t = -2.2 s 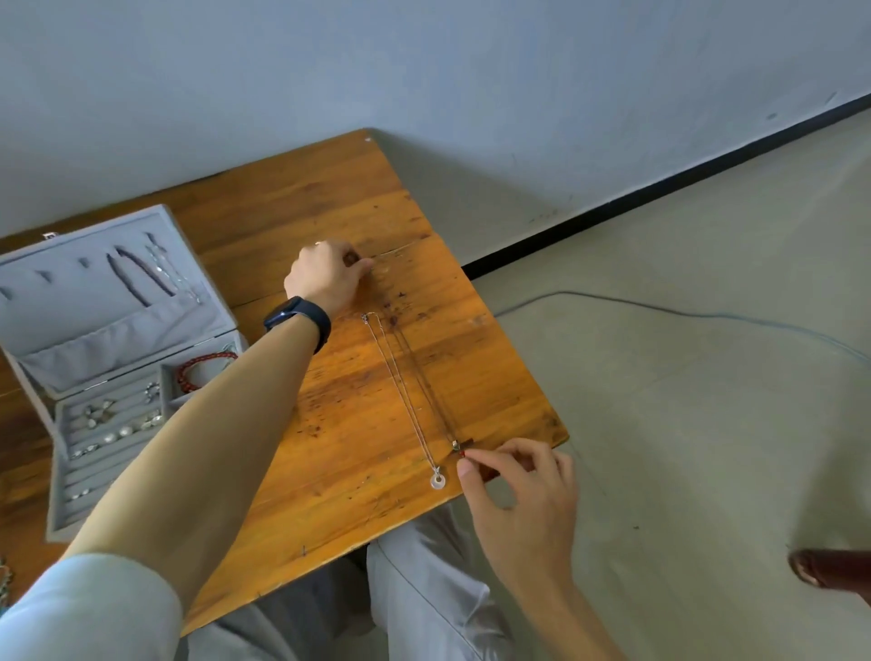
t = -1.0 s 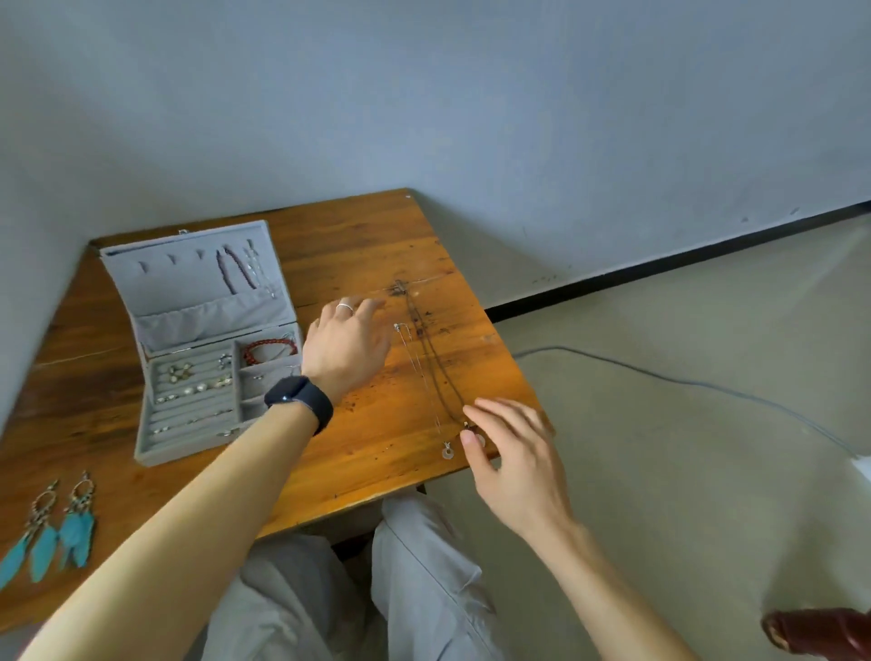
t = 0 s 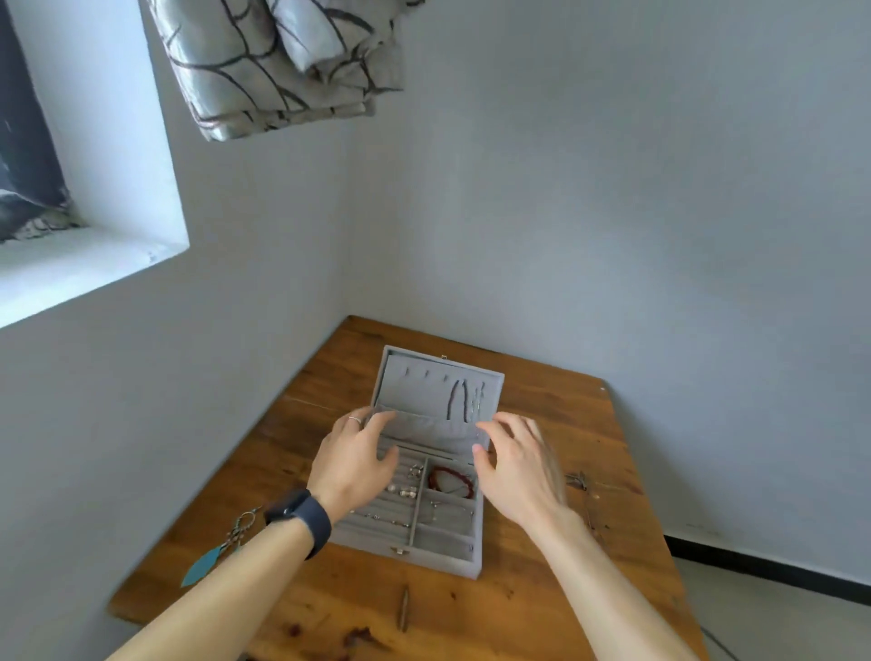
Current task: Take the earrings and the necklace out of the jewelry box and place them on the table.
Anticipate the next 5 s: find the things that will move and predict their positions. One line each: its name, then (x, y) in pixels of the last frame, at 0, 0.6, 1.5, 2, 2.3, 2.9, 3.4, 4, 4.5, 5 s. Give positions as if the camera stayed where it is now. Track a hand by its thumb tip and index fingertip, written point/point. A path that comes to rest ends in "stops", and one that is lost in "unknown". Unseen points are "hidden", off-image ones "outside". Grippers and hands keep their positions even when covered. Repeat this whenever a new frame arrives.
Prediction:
dark red beaded necklace: (457, 399) (455, 394) (464, 377) (526, 474) (513, 512) (469, 526) (533, 635) outside (658, 642) (648, 626)
left hand: (394, 443)/(392, 407) (378, 400)/(367, 376) (452, 362)/(437, 315) (530, 413)/(530, 413) (534, 416)/(530, 441) (454, 410)/(456, 411) (474, 517)/(483, 512) (591, 558)/(576, 548) (634, 527)/(631, 528) (628, 525)/(625, 521)
right hand: (478, 444)/(481, 421) (462, 396)/(468, 389) (496, 312)/(497, 312) (544, 409)/(549, 406) (526, 528)/(529, 509) (482, 651)/(460, 651) outside outside outside outside

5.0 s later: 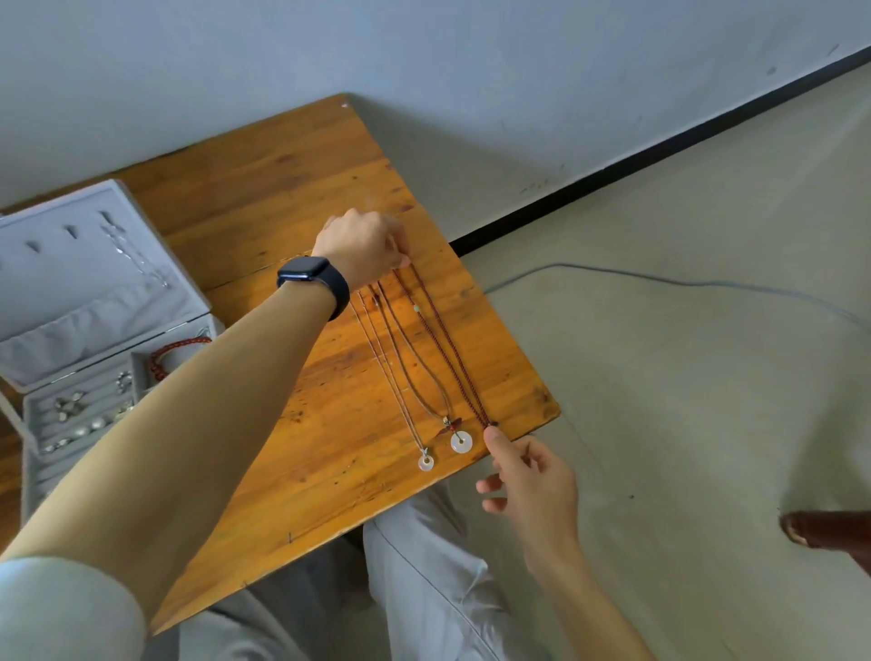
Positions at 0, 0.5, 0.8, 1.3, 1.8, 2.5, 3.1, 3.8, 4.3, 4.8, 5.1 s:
dark red beaded necklace: (445, 343) (446, 343) (436, 367) stops
thin silver necklace with charm: (132, 249) (132, 249) (132, 249) (132, 249) (132, 249) (131, 250) (116, 242) outside outside outside outside
left hand: (406, 257)/(402, 254) (401, 255)/(407, 248) (390, 296)/(389, 261) (263, 400)/(256, 348) (42, 376)/outside (21, 375)/outside (31, 376)/outside (43, 378)/outside outside outside outside
right hand: (488, 430)/(499, 469) (497, 438)/(494, 470) (517, 442)/(515, 444) (346, 374)/(335, 335) (168, 297)/(166, 266) (132, 228)/(129, 230) (127, 207)/(98, 201) outside outside outside outside

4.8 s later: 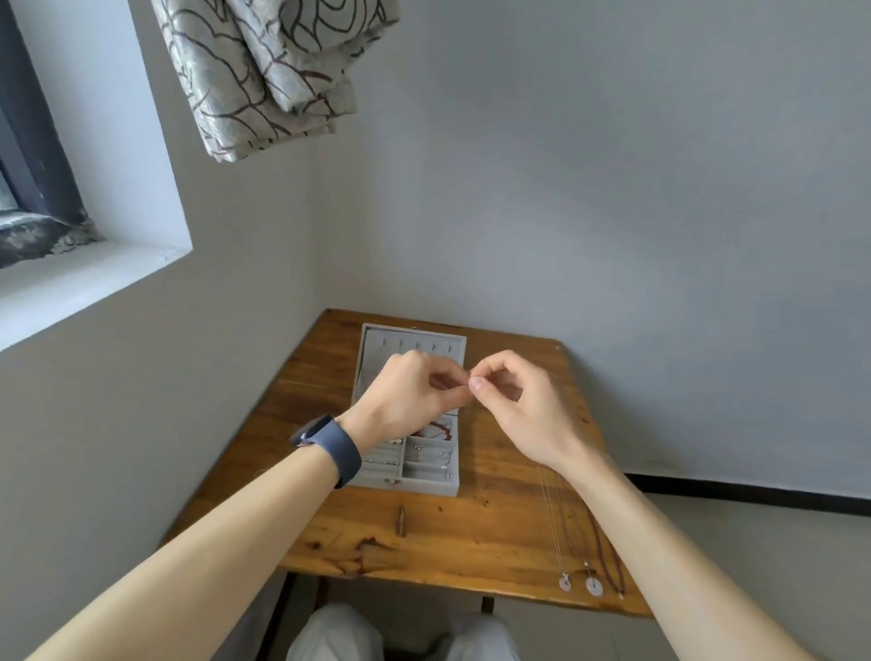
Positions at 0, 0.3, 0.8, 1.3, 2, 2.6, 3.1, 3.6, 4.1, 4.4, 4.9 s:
thin silver necklace with charm: (467, 409) (469, 439) (469, 465) (488, 483) (478, 468) (476, 469) (509, 469) (581, 499) (631, 543) (622, 549) (623, 548)
left hand: (475, 385)/(475, 387) (471, 385)/(469, 391) (446, 387)/(446, 399) (449, 429)/(462, 427) (449, 426)/(464, 404) (437, 436)/(463, 410) (473, 440)/(501, 412) (558, 447)/(564, 438) (606, 468)/(617, 474) (613, 479)/(618, 483) (614, 479)/(617, 484)
right hand: (474, 381)/(473, 378) (462, 445)/(451, 444) (492, 526)/(473, 506) (529, 539)/(520, 528) (494, 544)/(491, 516) (483, 544)/(482, 514) (529, 522)/(525, 518) (606, 572)/(606, 561) (655, 586)/(665, 590) (647, 593)/(667, 600) (652, 595)/(664, 605)

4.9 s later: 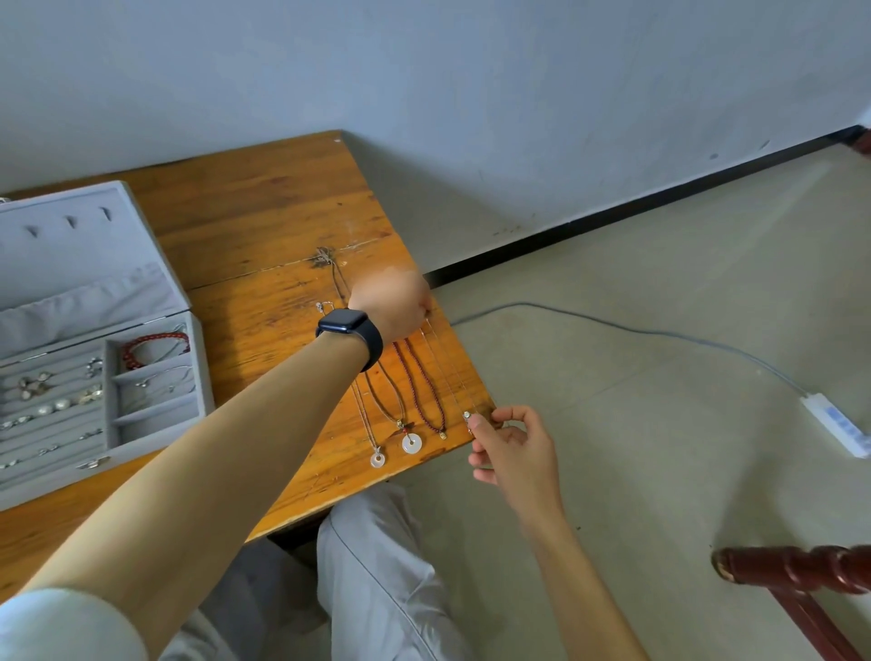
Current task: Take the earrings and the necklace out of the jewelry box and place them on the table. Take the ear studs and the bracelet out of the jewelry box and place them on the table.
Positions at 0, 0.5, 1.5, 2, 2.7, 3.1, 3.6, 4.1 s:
thin silver necklace with charm: (448, 368) (451, 351) stops
pearl drop earring: (27, 387) (27, 387) (27, 387) (28, 381) outside outside (27, 596) (48, 537)
pearl drop earring: (42, 383) (42, 383) (42, 383) (42, 374) (22, 363) (38, 524) (45, 579) (55, 532)
left hand: (419, 298)/(427, 301) (390, 322)/(396, 296) outside outside/(16, 368) outside outside outside/(8, 581) (13, 526)/(31, 514)
right hand: (472, 417)/(488, 417) (482, 402)/(476, 386) (105, 405)/(98, 374) (27, 367)/(31, 359) (12, 358)/(19, 358) (25, 529)/(10, 527) (27, 578)/(20, 578) (26, 526)/(21, 522)

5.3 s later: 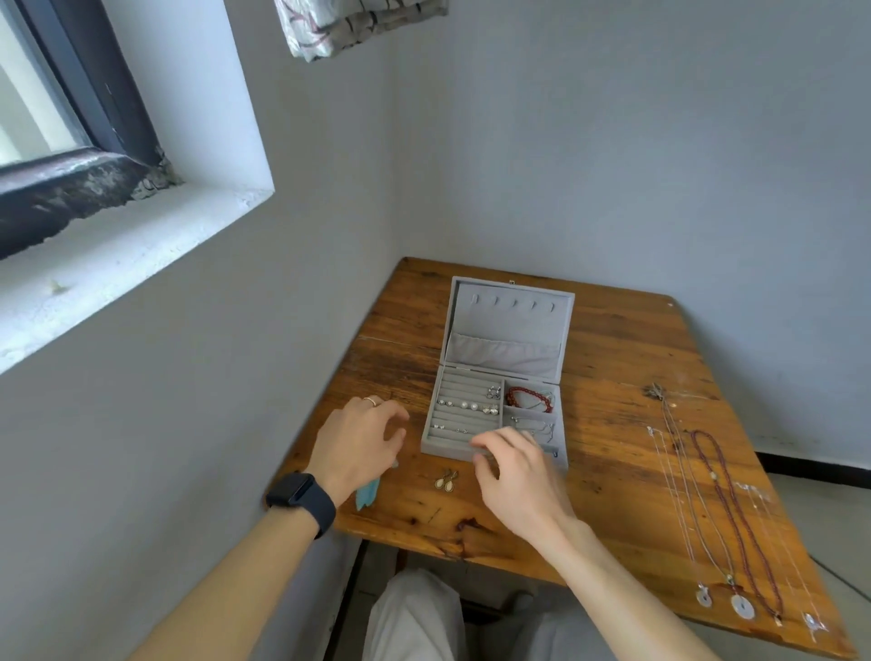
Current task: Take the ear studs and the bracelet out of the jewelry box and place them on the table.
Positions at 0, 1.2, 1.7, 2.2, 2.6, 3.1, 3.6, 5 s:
silver dangle earring: (489, 393) hidden (504, 376) (469, 465) (472, 520) (481, 493) (480, 486) (480, 485)
silver dangle earring: (495, 394) (517, 383) (556, 436) (516, 504) (490, 525) (490, 495) (490, 487) (491, 487)
left hand: (404, 422)/(407, 409) (486, 368)/(486, 372) (497, 370)/(496, 372) (465, 451)/(473, 443) (469, 504)/(476, 494) (484, 470)/(489, 465) (484, 462)/(488, 456) (437, 389)/(446, 380)
right hand: (478, 452)/(471, 436) (527, 376)/(523, 379) (564, 434)/(560, 426) (525, 500)/(515, 490) (498, 523)/(489, 517) (498, 485)/(490, 478) (495, 471)/(490, 462) (448, 394)/(445, 386)

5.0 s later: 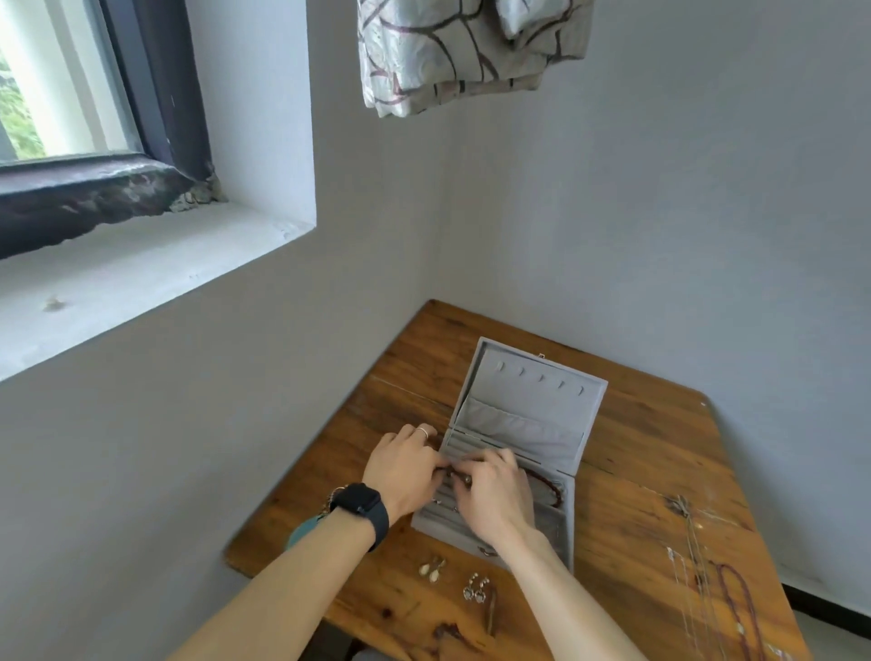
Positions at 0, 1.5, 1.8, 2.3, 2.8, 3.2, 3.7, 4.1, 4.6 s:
small pearl ear stud: (446, 467) (508, 617) (512, 617) (511, 617) (510, 619) (510, 619) (510, 619) (510, 619) hidden
small pearl ear stud: (453, 470) (519, 619) (519, 618) (522, 621) (520, 622) (520, 622) (520, 622) (520, 622) hidden
large pearl ear stud: (468, 483) (468, 483) (468, 483) (468, 483) (468, 483) (468, 483) (468, 480) (514, 570) (549, 643)
large pearl ear stud: (479, 488) (479, 488) (479, 488) (479, 488) (479, 488) (479, 488) (478, 484) (554, 597) (566, 654)
left hand: (441, 463)/(452, 454) (514, 608)/(510, 602) (519, 612)/(513, 602) (518, 615)/(515, 598) (451, 527)/(468, 496) (466, 477)/(474, 455) (468, 473)/(468, 465) (516, 571)/(513, 554) (557, 635)/(547, 619)
right hand: (452, 471)/(450, 460) (519, 623)/(523, 616) (522, 625)/(527, 616) (525, 629)/(530, 617) (546, 607)/(537, 583) (506, 502)/(502, 483) (481, 480)/(480, 470) (553, 609)/(554, 596) (564, 660)/(566, 652)

